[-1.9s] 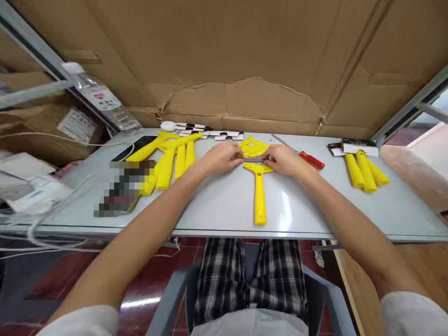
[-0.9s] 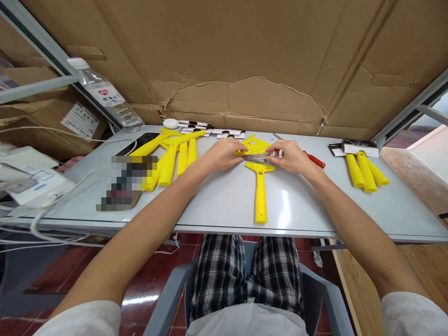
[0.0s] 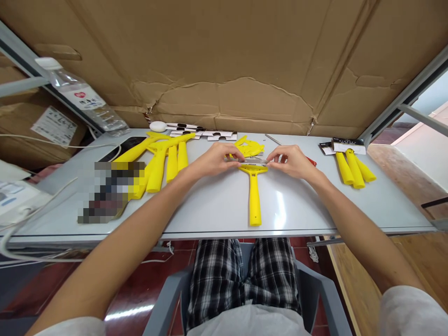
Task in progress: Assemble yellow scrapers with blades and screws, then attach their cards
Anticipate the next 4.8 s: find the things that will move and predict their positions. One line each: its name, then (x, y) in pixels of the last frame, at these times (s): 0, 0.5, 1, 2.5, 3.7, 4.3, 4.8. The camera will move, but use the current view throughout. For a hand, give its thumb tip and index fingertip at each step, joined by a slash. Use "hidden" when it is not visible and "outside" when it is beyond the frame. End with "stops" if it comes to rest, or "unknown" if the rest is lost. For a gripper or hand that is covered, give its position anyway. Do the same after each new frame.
left hand: (243, 163)/(244, 163) (241, 169)/(242, 168) (243, 170)/(244, 169) (240, 165)/(243, 164) (224, 154)/(230, 153) (221, 151)/(230, 142) (248, 156)/(247, 136)
right hand: (268, 164)/(267, 163) (263, 172)/(260, 171) (263, 174)/(259, 169) (266, 169)/(261, 166) (277, 158)/(270, 158) (276, 156)/(271, 156) (264, 158)/(261, 149)

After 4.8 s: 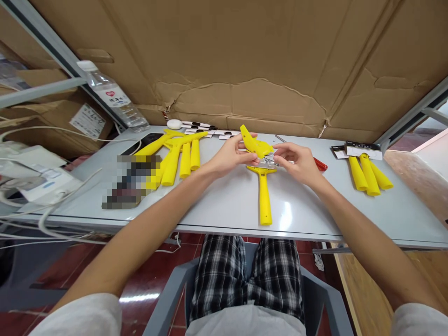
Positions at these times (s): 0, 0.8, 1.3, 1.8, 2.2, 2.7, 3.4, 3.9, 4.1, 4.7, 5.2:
yellow clamp plate: (248, 139) (261, 148) (263, 157) (261, 162) (260, 164) (260, 165) stops
left hand: (257, 155)/(257, 136) (256, 153)/(256, 134) (253, 158)/(251, 153) (249, 161)/(251, 159) (249, 163)/(249, 162) (247, 163)/(250, 163) (246, 164)/(249, 165) (248, 168)/(250, 165) (247, 167)/(250, 166) (245, 167)/(250, 167) (245, 193)/(245, 177)
right hand: (273, 157)/(271, 149) (271, 157)/(272, 154) (270, 164)/(273, 157) (273, 165)/(274, 164) (276, 166)/(273, 166) (277, 167)/(273, 167) (281, 166)/(272, 167) (273, 173)/(267, 167) (273, 172)/(267, 168) (277, 164)/(270, 157) (282, 192)/(285, 174)

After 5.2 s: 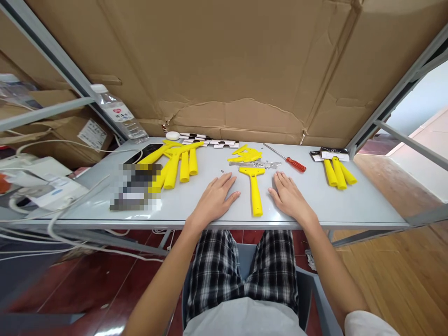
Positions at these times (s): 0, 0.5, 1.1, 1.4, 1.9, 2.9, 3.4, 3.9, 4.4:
left hand: (238, 193)/(238, 180) (238, 192)/(236, 181) (238, 193)/(237, 181) (236, 192)/(236, 181) (230, 190)/(235, 185) (233, 191)/(234, 181) (236, 168)/(240, 163) (241, 173)/(244, 170) (241, 172)/(244, 172)
right hand: (269, 190)/(272, 176) (269, 191)/(273, 178) (271, 192)/(272, 184) (274, 171)/(269, 172) (225, 172)/(226, 172) (266, 162)/(266, 164) (260, 162)/(257, 162) (249, 166)/(248, 167) (250, 165)/(246, 167)

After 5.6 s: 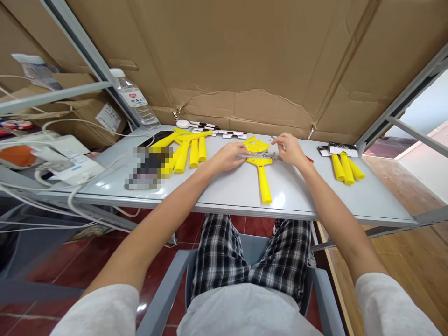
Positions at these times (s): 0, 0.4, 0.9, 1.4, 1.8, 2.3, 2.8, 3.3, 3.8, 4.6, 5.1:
left hand: (244, 159)/(249, 157) (231, 151)/(233, 146) (231, 162)/(231, 153) (232, 169)/(232, 159) (233, 169)/(233, 161) (233, 169)/(234, 160) (252, 167)/(252, 166) (264, 168)/(261, 164) (263, 167)/(259, 163) (249, 170)/(247, 166) (263, 175)/(262, 175)
right hand: (277, 146)/(269, 145) (287, 153)/(279, 147) (282, 160)/(276, 160) (280, 159)/(274, 153) (275, 157)/(272, 153) (274, 159)/(271, 158) (276, 158)/(275, 160) (282, 159)/(275, 159) (282, 159)/(275, 159) (277, 159)/(272, 157) (275, 160)/(269, 159)

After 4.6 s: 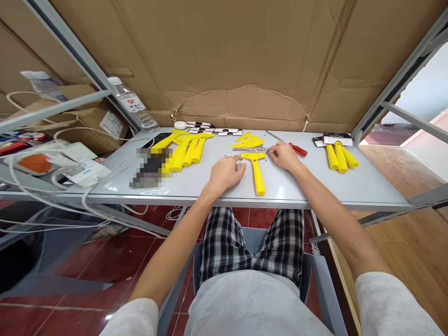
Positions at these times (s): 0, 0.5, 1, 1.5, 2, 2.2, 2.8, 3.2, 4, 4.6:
yellow scraper handle: (257, 173) (256, 174) (244, 177) (243, 169) (248, 165) (247, 164) (238, 168) stops
left hand: (244, 164)/(242, 160) (256, 168)/(257, 168) (249, 173)/(247, 171) (247, 170)/(246, 155) (253, 166)/(248, 160) (248, 167)/(247, 162) (251, 157)/(247, 161) (252, 157)/(247, 157) stops
right hand: (272, 152)/(268, 151) (270, 153)/(265, 153) (271, 154)/(268, 155) (272, 154)/(269, 155) (272, 153)/(269, 154) (272, 152)/(269, 154) (264, 150)/(265, 153) (260, 154)/(260, 157) (259, 157)/(262, 161) (259, 153)/(262, 157)

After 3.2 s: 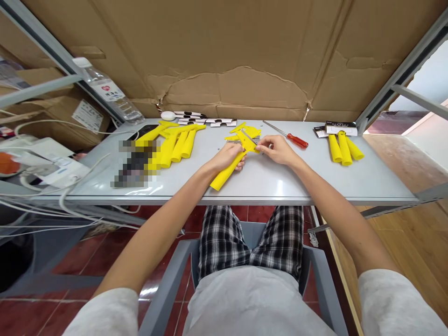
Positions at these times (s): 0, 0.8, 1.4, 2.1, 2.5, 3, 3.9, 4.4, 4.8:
yellow scraper handle: (231, 165) (232, 166) (231, 164) (229, 159) stops
yellow clamp plate: (246, 141) (247, 142) (246, 141) (237, 135) (233, 133) stops
red-handled screwdriver: (288, 136) (288, 136) (288, 136) (288, 133) (299, 121) (291, 122) (290, 123) stops
left hand: (248, 150)/(243, 150) (251, 152)/(244, 154) (248, 150)/(243, 151) (237, 139)/(232, 141) stops
right hand: (256, 147)/(257, 150) (255, 150)/(259, 155) (255, 145)/(259, 150) (290, 135)/(289, 132) (305, 109)/(314, 110) (299, 110)/(310, 114) (297, 112)/(308, 114) (297, 110)/(309, 114) (294, 112)/(307, 116)

